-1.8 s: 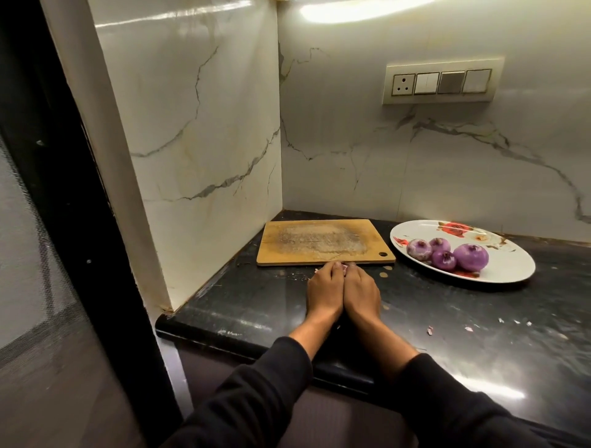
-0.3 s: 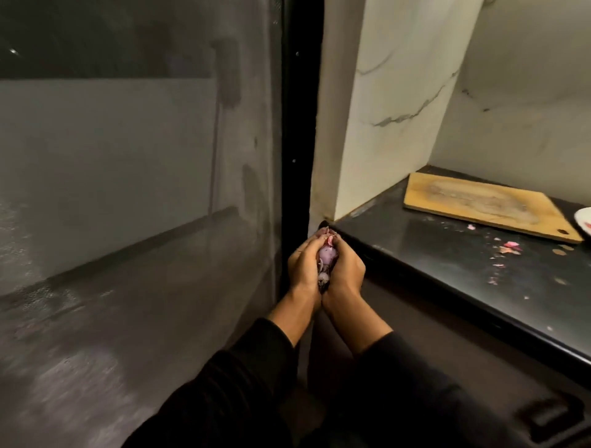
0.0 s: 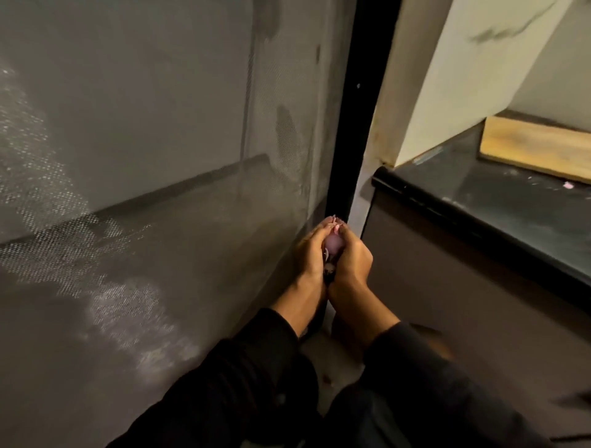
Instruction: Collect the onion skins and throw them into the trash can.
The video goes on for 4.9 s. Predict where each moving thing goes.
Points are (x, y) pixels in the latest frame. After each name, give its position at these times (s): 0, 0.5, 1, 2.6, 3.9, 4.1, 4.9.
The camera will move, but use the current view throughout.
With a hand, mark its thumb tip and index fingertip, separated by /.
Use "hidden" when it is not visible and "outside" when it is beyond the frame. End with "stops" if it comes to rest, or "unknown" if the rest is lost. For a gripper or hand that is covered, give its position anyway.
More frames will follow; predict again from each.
bunch of onion skins: (332, 246) (288, 301) (263, 347) hidden hidden hidden hidden
left hand: (333, 225)/(338, 223) (283, 288)/(291, 287) (256, 337)/(268, 341) (265, 342)/(268, 344) (532, 176)/(534, 170) outside/(590, 185) outside
right hand: (335, 229)/(330, 224) (289, 288)/(283, 287) (265, 334)/(257, 336) (276, 341)/(267, 344) (555, 191)/(541, 178) outside outside

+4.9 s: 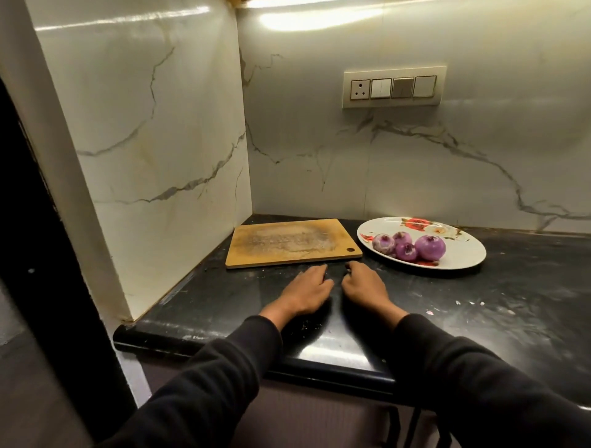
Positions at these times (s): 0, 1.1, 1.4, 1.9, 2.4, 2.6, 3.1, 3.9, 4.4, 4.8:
small onion skin scraps: hidden hidden hidden hidden (163, 369) outside hidden hidden hidden hidden
left hand: (328, 278)/(326, 269) (281, 268)/(296, 276) (281, 270)/(298, 278) (271, 273)/(290, 279) (143, 345)/(166, 331) (60, 438)/(89, 415) outside outside unknown
right hand: (351, 275)/(346, 274) (321, 317)/(307, 305) (311, 321)/(305, 308) (309, 313)/(301, 308) (171, 373)/(160, 367) outside outside outside outside outside

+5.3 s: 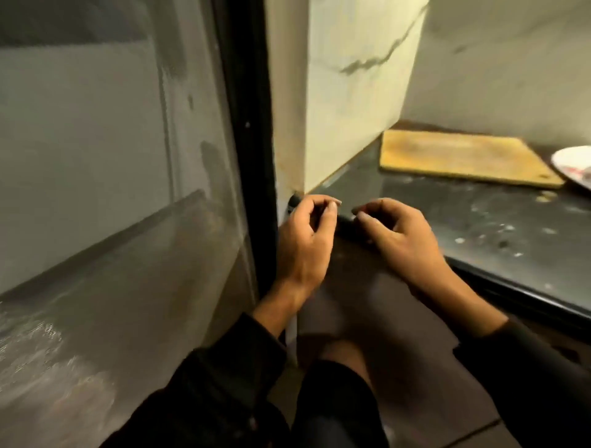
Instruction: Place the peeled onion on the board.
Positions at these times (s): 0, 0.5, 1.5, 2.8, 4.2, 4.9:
wooden cutting board: (464, 157) (464, 157) (450, 160) (480, 198) stops
medium pale purple onion: outside outside outside outside (551, 151) (454, 166)
large purple onion: outside outside outside outside outside (494, 166)
left hand: (330, 205)/(338, 205) (441, 107)/(434, 113) (399, 149)/(380, 145) (523, 173)/(510, 158) (556, 164)/(559, 141) (459, 179)/(461, 151)
right hand: (359, 215)/(352, 214) (476, 136)/(477, 131) (509, 173)/(518, 165) outside outside (474, 178)/(495, 146)

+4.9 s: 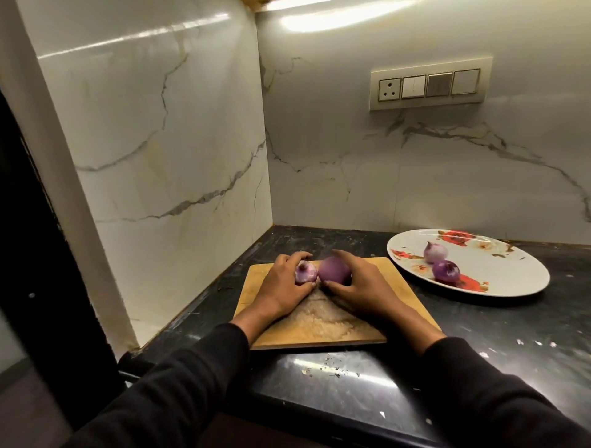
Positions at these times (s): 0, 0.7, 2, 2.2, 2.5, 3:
small pale purple onion: (435, 253) hidden (429, 232) (395, 244) (323, 275) (305, 296)
small dark purple onion: (446, 272) (446, 272) (442, 255) (415, 265) (356, 288) (337, 297)
left hand: (314, 283)/(310, 256) (367, 249)/(361, 233) (434, 241)/(427, 222) (400, 255)/(391, 235) (334, 283)/(331, 261) (312, 303)/(310, 277)
right hand: (323, 283)/(335, 248) (420, 262)/(425, 246) (430, 263)/(440, 251) (401, 276)/(410, 259) (351, 302)/(356, 275) (326, 307)/(332, 284)

